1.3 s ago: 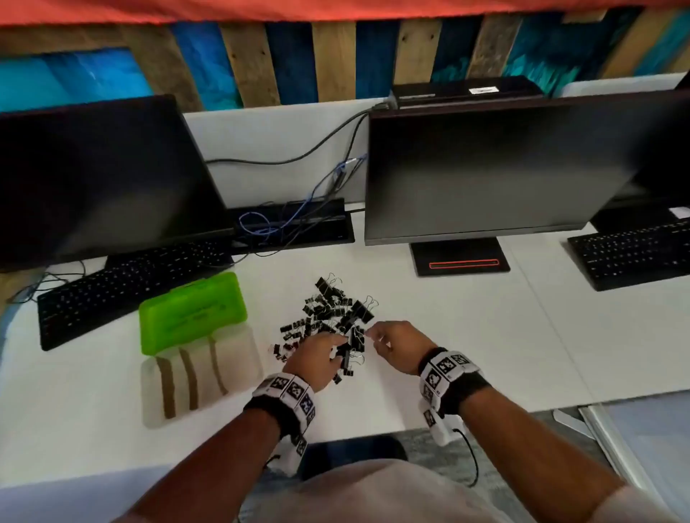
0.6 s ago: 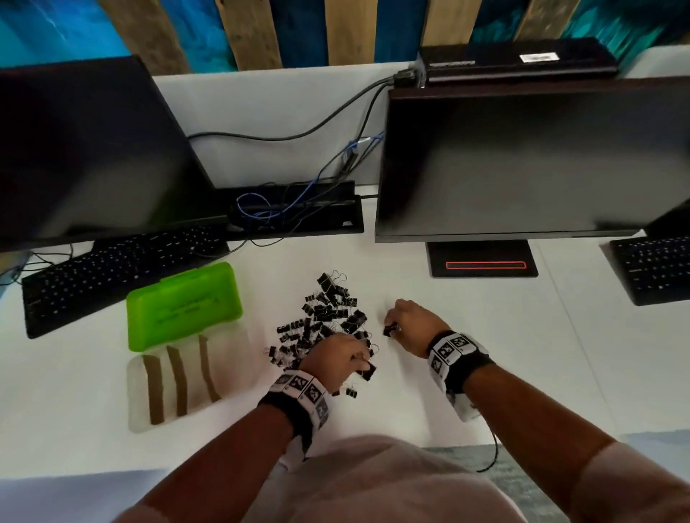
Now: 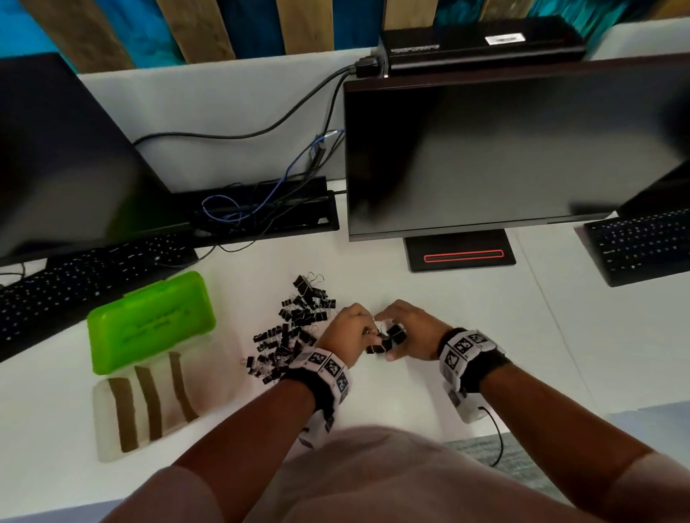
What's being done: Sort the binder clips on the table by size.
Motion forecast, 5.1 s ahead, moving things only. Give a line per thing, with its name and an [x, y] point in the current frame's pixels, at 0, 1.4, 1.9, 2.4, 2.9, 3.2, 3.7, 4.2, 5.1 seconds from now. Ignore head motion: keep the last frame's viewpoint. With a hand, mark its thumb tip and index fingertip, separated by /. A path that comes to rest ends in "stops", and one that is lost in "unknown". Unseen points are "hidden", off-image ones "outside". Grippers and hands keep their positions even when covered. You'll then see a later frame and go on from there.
large black binder clip: [396, 334] [418, 305] [413, 293] stops
large black binder clip: [302, 285] [302, 285] [302, 289] [306, 283] [364, 309] [389, 303] stops
large black binder clip: [376, 348] [411, 336] stops
medium black binder clip: hidden hidden hidden [309, 272] [319, 307] stops
left hand: [379, 338]/[375, 330] [364, 302]/[380, 290] [297, 296]/[305, 281] [296, 278]/[298, 279] [347, 329]/[354, 305] [391, 361]/[400, 336] [342, 347]/[352, 335] [302, 313]/[312, 301] [333, 319]/[336, 317]
right hand: [387, 356]/[378, 322] [410, 310]/[408, 291] [341, 306]/[333, 298] [328, 299]/[325, 282] [373, 303]/[376, 308] [412, 343]/[411, 344] [421, 321]/[415, 326] [389, 297]/[381, 296] [347, 300]/[335, 300]

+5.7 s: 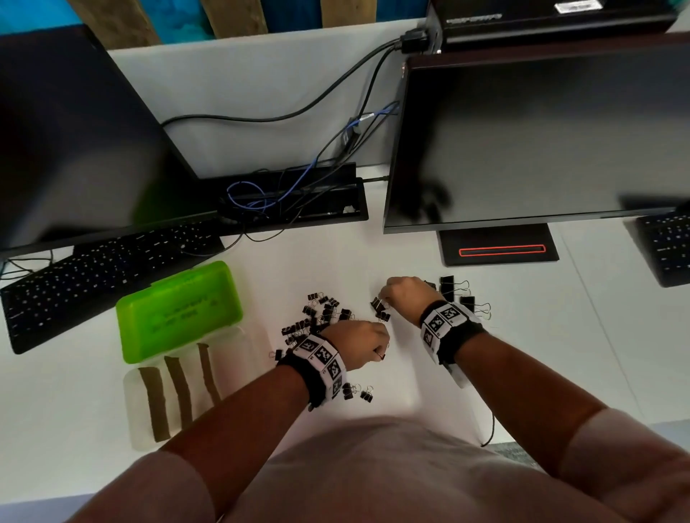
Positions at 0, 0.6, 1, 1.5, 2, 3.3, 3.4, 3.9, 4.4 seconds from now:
medium black binder clip: [385, 353] [409, 371] [459, 388] [467, 431] stops
medium black binder clip: [381, 310] [441, 343] [458, 372] hidden hidden hidden hidden hidden hidden
left hand: [377, 353]/[375, 355] [405, 368]/[404, 365] [443, 379]/[451, 353] [357, 339]/[370, 325] [329, 367]/[335, 354] [424, 369]/[438, 359] [425, 371]/[440, 353] [411, 370]/[418, 351] [316, 346]/[311, 332]
right hand: [395, 296]/[389, 300] [457, 340]/[447, 338] [483, 372]/[460, 369] [416, 347]/[404, 343] [350, 337]/[334, 324] [467, 361]/[461, 353] [481, 364]/[472, 355] [452, 343]/[453, 346] [359, 318]/[349, 311]

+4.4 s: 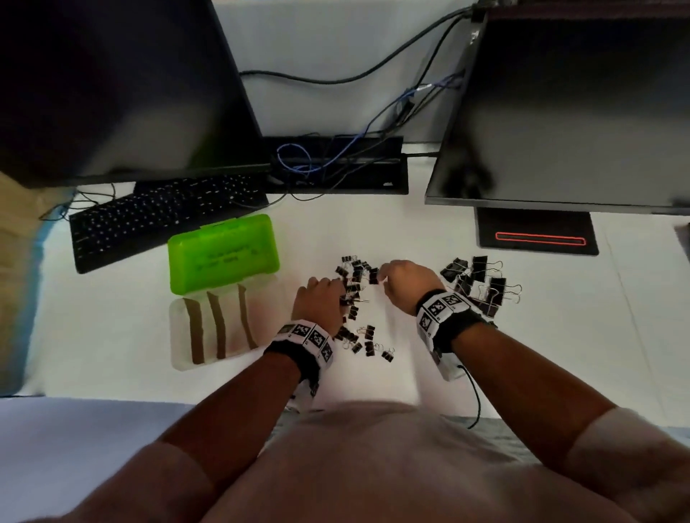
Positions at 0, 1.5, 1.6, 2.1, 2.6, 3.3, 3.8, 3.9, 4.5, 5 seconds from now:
left hand: [346, 302]/[342, 289] [340, 305]/[340, 301] [342, 308]/[343, 303] [382, 311]/[383, 306] [435, 334]/[434, 337] [437, 344]/[441, 336] [439, 351]/[440, 343] [439, 354]/[445, 338] [415, 348]/[435, 313] [394, 354]/[409, 343]
right hand: [390, 281]/[381, 275] [386, 310]/[376, 295] [387, 308]/[379, 298] [414, 316]/[414, 323] [480, 344]/[474, 347] [464, 329]/[459, 332] [504, 332]/[470, 302] [515, 334]/[479, 302] [490, 336]/[462, 321] [433, 347]/[423, 346]

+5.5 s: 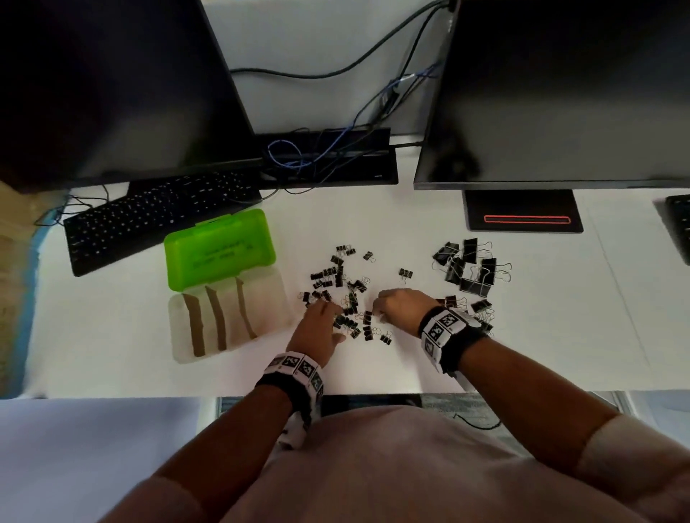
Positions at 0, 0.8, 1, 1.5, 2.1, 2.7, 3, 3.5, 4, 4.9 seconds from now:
bunch of black binder clips: hidden [359, 286] [358, 285] [373, 278] [409, 322] [425, 325] [420, 330] [407, 333] [395, 330] [398, 327]
left hand: [343, 336]/[340, 310] [327, 307]/[329, 296] [323, 303]/[329, 283] [328, 293]/[338, 290] [386, 308]/[394, 301] [412, 323]/[422, 313] [402, 338]/[419, 302] [374, 334]/[382, 327] [363, 329]/[365, 322] [371, 332]/[372, 311]
right hand: [385, 313]/[376, 311] [371, 289]/[358, 272] [364, 289]/[351, 272] [381, 280]/[372, 270] [412, 318]/[394, 290] [433, 326]/[420, 312] [436, 331]/[415, 310] [417, 334]/[398, 321] [405, 332]/[388, 319] [410, 280]/[398, 269]

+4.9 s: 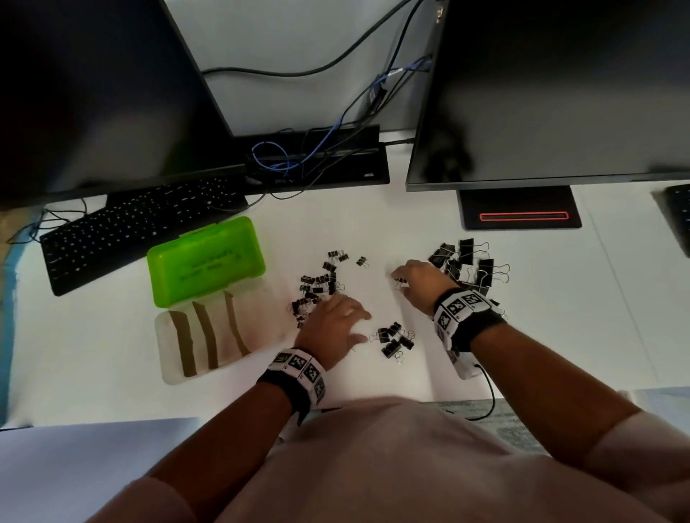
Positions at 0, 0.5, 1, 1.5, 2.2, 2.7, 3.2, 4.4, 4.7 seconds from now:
left hand: [367, 342]/[368, 320] [411, 370]/[407, 362] [439, 322]/[439, 293] [402, 313]/[404, 305] [328, 310]/[331, 291] [311, 303]/[317, 291] [321, 297]/[323, 281] [349, 304]/[353, 302] [369, 310]/[377, 304]
right hand: [405, 285]/[393, 274] [433, 283]/[421, 279] [444, 324]/[443, 321] [455, 320]/[451, 328] [395, 280]/[392, 283] [343, 256]/[322, 251] [359, 269]/[345, 274] [391, 295]/[372, 292] [411, 291]/[398, 293]

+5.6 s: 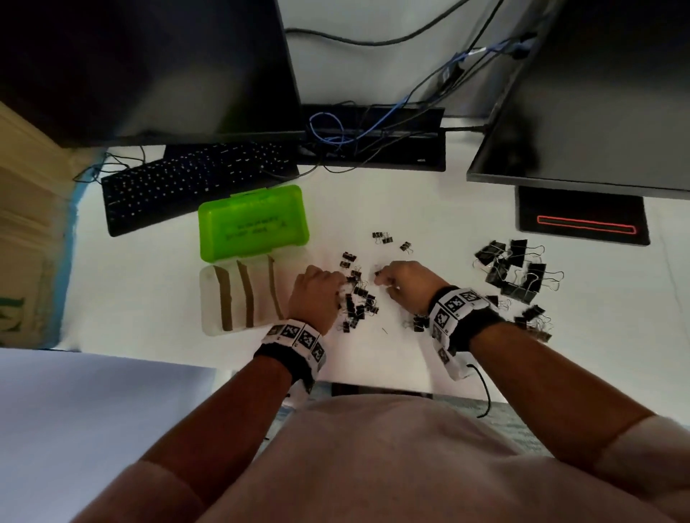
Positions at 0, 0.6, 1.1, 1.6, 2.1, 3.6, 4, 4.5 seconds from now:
small black binder clip: hidden [384, 290] [436, 271] [442, 282] hidden hidden hidden hidden
left hand: [337, 293]/[344, 281] [350, 322]/[354, 315] [390, 275]/[387, 276] [386, 291]/[407, 261] [356, 336]/[353, 306] [361, 332]/[357, 274] [361, 328]/[342, 265] [342, 273]/[353, 243]
right hand: [393, 285]/[376, 282] [392, 284]/[382, 287] [448, 268]/[436, 264] [450, 278]/[441, 277] [406, 277]/[400, 273] [373, 295]/[376, 303] [402, 275]/[399, 274] [441, 292]/[439, 297]

